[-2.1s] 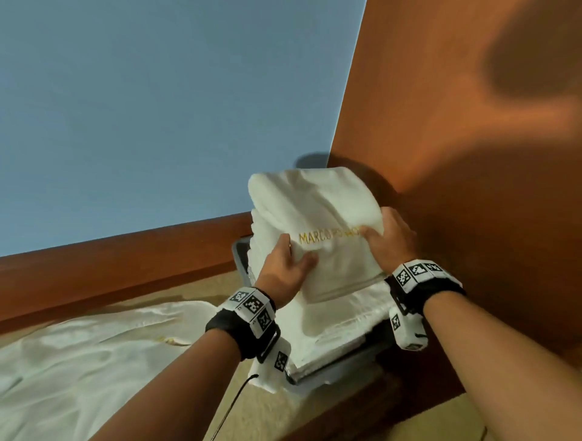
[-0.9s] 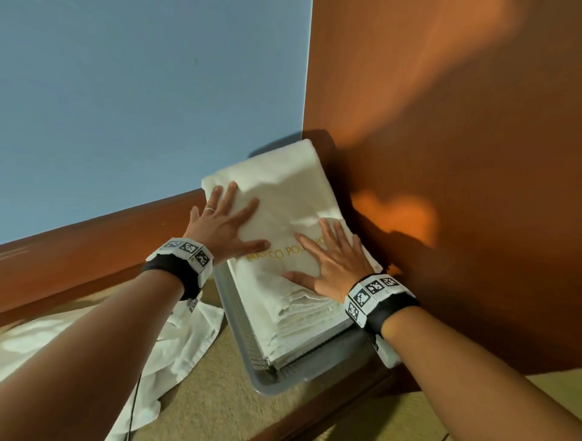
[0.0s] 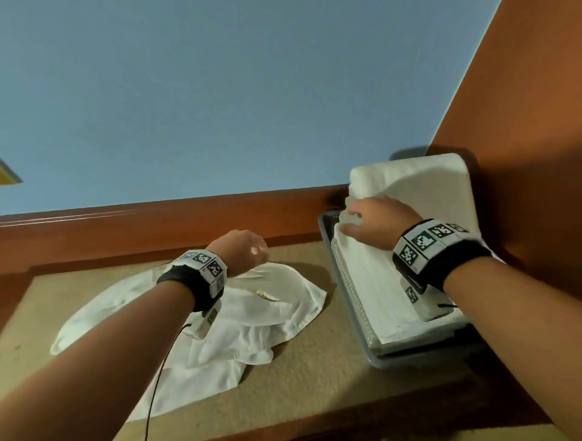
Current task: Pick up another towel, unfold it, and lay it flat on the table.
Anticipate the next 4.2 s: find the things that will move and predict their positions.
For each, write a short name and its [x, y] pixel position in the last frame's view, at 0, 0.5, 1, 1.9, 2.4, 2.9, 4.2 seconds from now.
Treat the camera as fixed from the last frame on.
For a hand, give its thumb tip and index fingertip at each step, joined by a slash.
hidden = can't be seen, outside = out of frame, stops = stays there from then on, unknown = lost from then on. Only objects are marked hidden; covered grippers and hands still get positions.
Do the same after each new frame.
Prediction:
large white towel with gold lettering: [214, 332] [214, 332] [208, 370] [179, 301] [138, 332] [57, 347] outside
left hand: [270, 254]/[267, 256] [198, 279]/[200, 269] [187, 282]/[186, 289] outside outside outside outside
right hand: [342, 225]/[351, 223] [258, 286]/[261, 291] [246, 285]/[244, 272] [240, 225]/[244, 229] outside outside outside

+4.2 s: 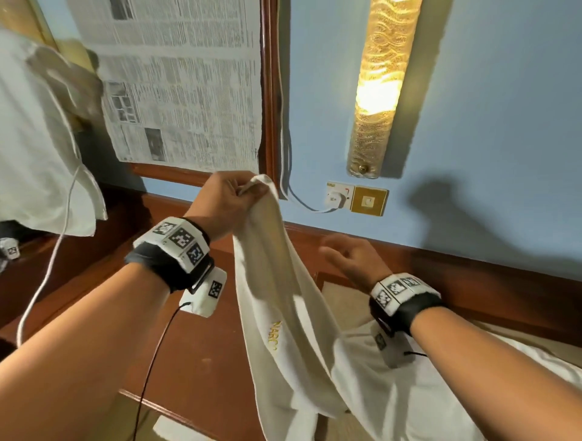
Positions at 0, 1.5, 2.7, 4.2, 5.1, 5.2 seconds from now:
large white towel with gold lettering: [309, 350] [269, 313] [364, 394] outside outside outside
left hand: [266, 181]/[265, 198] [310, 203]/[275, 225] [377, 246]/[378, 283] outside outside outside
right hand: [317, 248]/[319, 249] [412, 336]/[403, 347] [514, 354]/[494, 339] outside [169, 276]/[137, 273] [64, 225]/outside

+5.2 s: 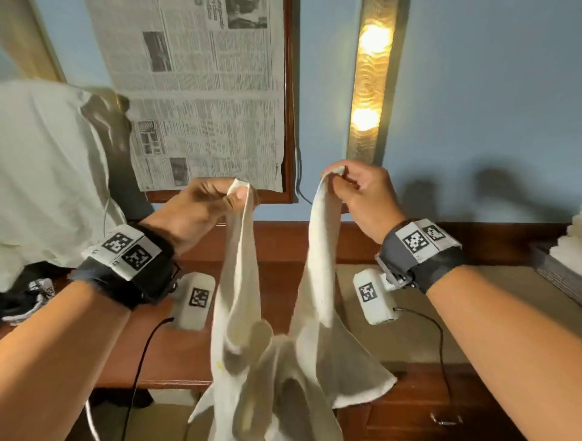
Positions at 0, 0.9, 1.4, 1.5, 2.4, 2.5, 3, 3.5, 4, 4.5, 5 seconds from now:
large white towel with gold lettering: [282, 355] [262, 248] [234, 295] [231, 299] [244, 337] [245, 337] [228, 343] [231, 351] [234, 345] [251, 359] [280, 341]
left hand: [251, 194]/[257, 210] [256, 94]/[243, 93] [244, 174]/[253, 183] [239, 172]/[245, 186] [176, 187]/[175, 205] [196, 194]/[191, 214] [247, 228]/[255, 234] [242, 229]/[226, 248] [180, 219]/[187, 225] [275, 268]/[283, 272] [259, 274]/[260, 286]
right hand: [335, 180]/[322, 178] [253, 98]/[244, 108] [240, 154]/[256, 163] [236, 156]/[257, 168] [409, 354]/[410, 355] [397, 344]/[394, 346] [256, 250]/[254, 251] [249, 262]/[252, 272] [391, 395]/[392, 408] [276, 291]/[273, 267] [272, 212]/[268, 217]

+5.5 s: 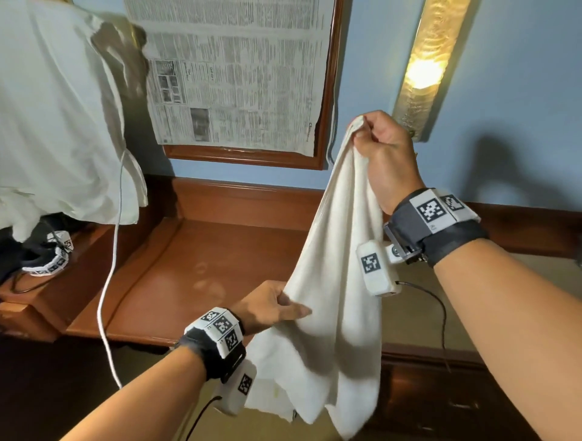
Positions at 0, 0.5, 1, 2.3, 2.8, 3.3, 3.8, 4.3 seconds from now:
large white towel with gold lettering: [335, 296] [257, 323] [217, 288] [212, 349] [215, 337] [225, 279] [257, 271] [257, 282]
left hand: [311, 313]/[299, 320] [270, 244]/[263, 254] [188, 282]/[179, 289] [89, 300]/[90, 298] [75, 268]/[89, 264] [101, 205]/[112, 201] [199, 220]/[192, 217] [214, 288]/[208, 270]
right hand: [358, 134]/[349, 130] [287, 251]/[287, 248] [245, 194]/[246, 188] [371, 325]/[367, 319] [389, 306]/[382, 295] [374, 230]/[371, 223] [330, 236]/[338, 230] [303, 291]/[316, 276]

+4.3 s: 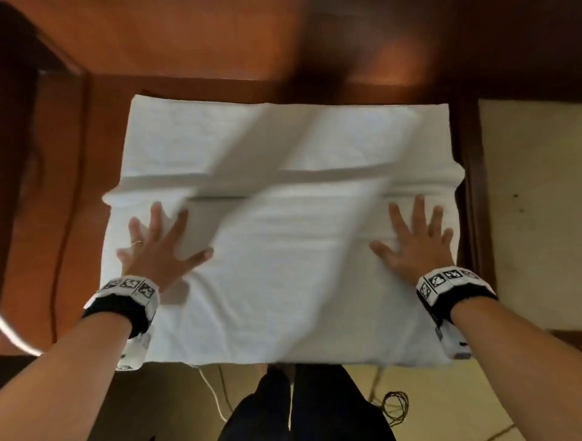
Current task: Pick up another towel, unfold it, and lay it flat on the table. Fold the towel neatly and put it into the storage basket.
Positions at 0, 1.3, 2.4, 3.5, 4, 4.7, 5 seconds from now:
large white towel with gold lettering: [286, 232] [287, 212] [277, 236] [269, 248] [270, 241] [282, 242] [281, 281]
left hand: [210, 254]/[185, 209] [222, 265]/[196, 223] [217, 363]/[207, 312] [225, 363]/[209, 313] [218, 360]/[209, 313] [137, 357]/[156, 338] [110, 394]/[114, 410]
right hand: [373, 245]/[393, 206] [360, 255]/[379, 217] [387, 360]/[373, 320] [445, 367]/[447, 355] [422, 383]/[439, 367] [424, 351]/[415, 334] [453, 382]/[443, 377]

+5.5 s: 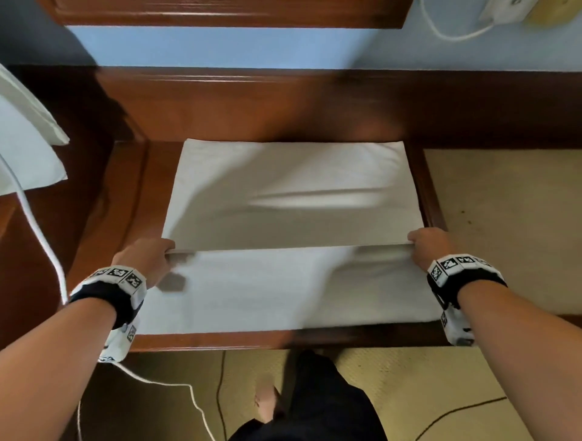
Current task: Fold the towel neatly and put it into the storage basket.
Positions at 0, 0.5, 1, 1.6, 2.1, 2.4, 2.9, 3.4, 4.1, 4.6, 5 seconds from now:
large white towel with gold lettering: [293, 236] [297, 218] [291, 239] [286, 243] [288, 244] [287, 246] [285, 248] [286, 251] [290, 248] [288, 244] [298, 251]
left hand: [170, 254]/[169, 263] [187, 222]/[192, 211] [236, 301]/[220, 271] [257, 300]/[242, 271] [273, 299]/[265, 270] [235, 286]/[219, 259] [254, 307]/[239, 274] [237, 325]/[223, 289] [230, 209]/[221, 199] [237, 188]/[238, 168] [237, 200]/[234, 193]
right hand: [424, 252]/[419, 252] [403, 212]/[400, 212] [359, 286]/[368, 259] [332, 291]/[339, 262] [324, 299]/[329, 268] [324, 298]/[329, 267] [380, 295]/[391, 270] [333, 313]/[338, 277] [357, 212]/[355, 215] [366, 189]/[356, 172] [363, 185]/[362, 178]

